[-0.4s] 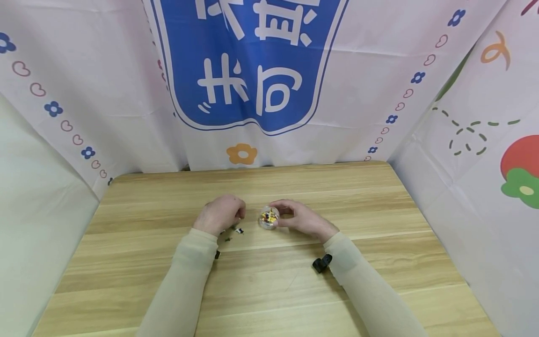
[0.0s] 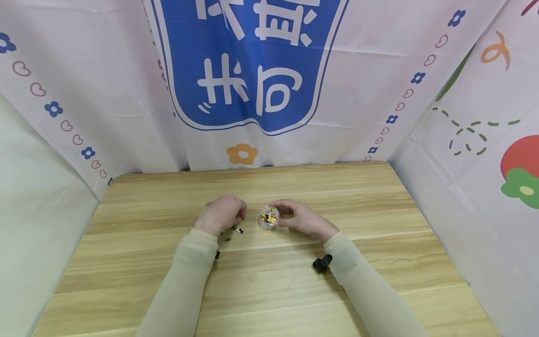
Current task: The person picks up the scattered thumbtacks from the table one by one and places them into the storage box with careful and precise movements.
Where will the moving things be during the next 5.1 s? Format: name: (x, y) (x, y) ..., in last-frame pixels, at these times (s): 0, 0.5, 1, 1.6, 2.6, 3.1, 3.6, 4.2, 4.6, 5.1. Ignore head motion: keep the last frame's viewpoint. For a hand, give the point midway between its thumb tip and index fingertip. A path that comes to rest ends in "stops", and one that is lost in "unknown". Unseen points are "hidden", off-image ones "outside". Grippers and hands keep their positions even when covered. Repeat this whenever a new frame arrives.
white thumbtack: (242, 218) (251, 210) (267, 209) hidden hidden hidden hidden hidden hidden hidden
pale thumbtack: hidden hidden hidden hidden (218, 217) (219, 217) (220, 216) (222, 213) (224, 210) (231, 209)
left hand: (234, 219) (243, 213) (255, 214) (250, 209) (212, 211) (211, 216) (212, 216) (214, 214) (217, 211) (223, 210)

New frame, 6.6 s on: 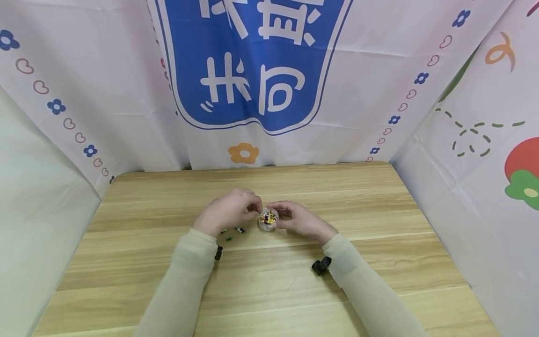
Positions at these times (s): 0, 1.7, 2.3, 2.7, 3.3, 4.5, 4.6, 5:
white thumbtack: (225, 217) (225, 217) (229, 217) (233, 214) (239, 210) (267, 212) (268, 212) hidden
left hand: (252, 214) (220, 214) (221, 215) unknown

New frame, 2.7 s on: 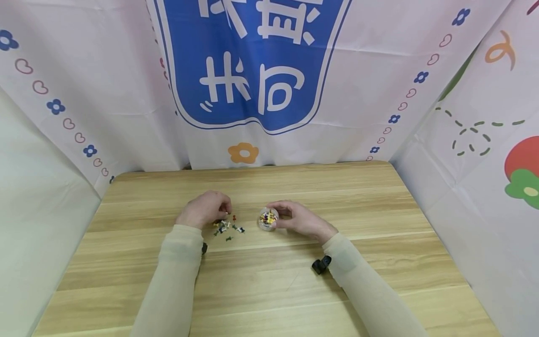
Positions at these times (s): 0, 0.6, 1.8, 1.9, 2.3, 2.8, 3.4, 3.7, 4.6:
white thumbtack: (232, 214) (238, 210) (267, 212) (268, 212) hidden hidden hidden hidden hidden
red thumbtack: (234, 217) (234, 217) hidden hidden hidden hidden (236, 218) (238, 216) (259, 211)

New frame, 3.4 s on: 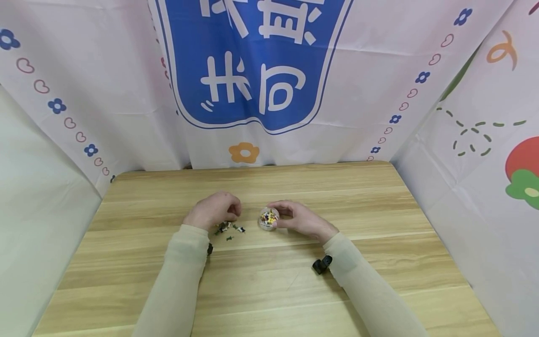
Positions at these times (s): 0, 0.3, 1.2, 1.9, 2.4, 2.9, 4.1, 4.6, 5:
red thumbtack: (237, 217) (239, 215) (260, 211) (266, 212) hidden hidden hidden hidden hidden
left hand: (231, 217) (233, 216) (253, 212) (258, 211) (243, 208) (223, 213) (214, 216) (214, 214) (217, 213)

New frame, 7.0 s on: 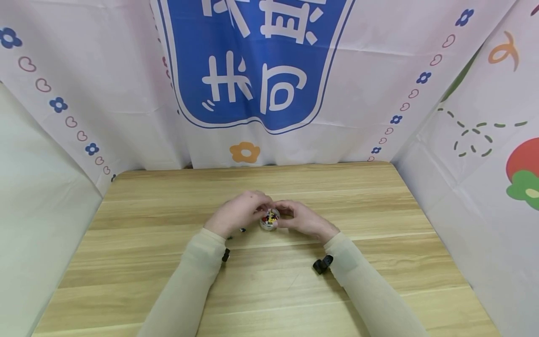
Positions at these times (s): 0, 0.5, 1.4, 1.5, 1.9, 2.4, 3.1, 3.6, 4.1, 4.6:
white thumbtack: hidden hidden (228, 221) (228, 221) (227, 222) (228, 221) (231, 216) (243, 210) (257, 209) (268, 211)
left hand: (263, 211) (246, 206) (219, 219) (218, 219) (219, 220) (220, 220) (223, 215) (235, 213) (251, 212) (259, 213)

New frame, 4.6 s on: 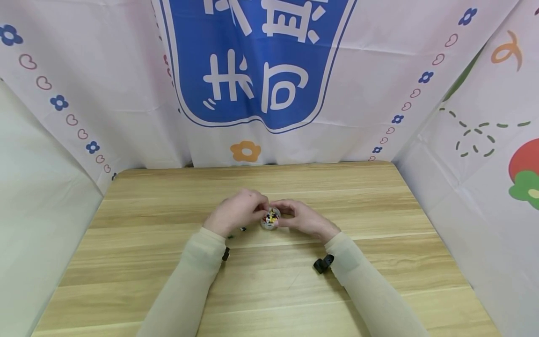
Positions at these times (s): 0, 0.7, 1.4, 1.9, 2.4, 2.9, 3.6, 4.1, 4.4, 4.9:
yellow thumbtack: hidden hidden (220, 220) (221, 216) (222, 215) (226, 211) (240, 208) (256, 207) (266, 208) hidden
left hand: (259, 213) (232, 213) (213, 220) (213, 216) (213, 215) (218, 211) (233, 208) (248, 207) (257, 210) (256, 207)

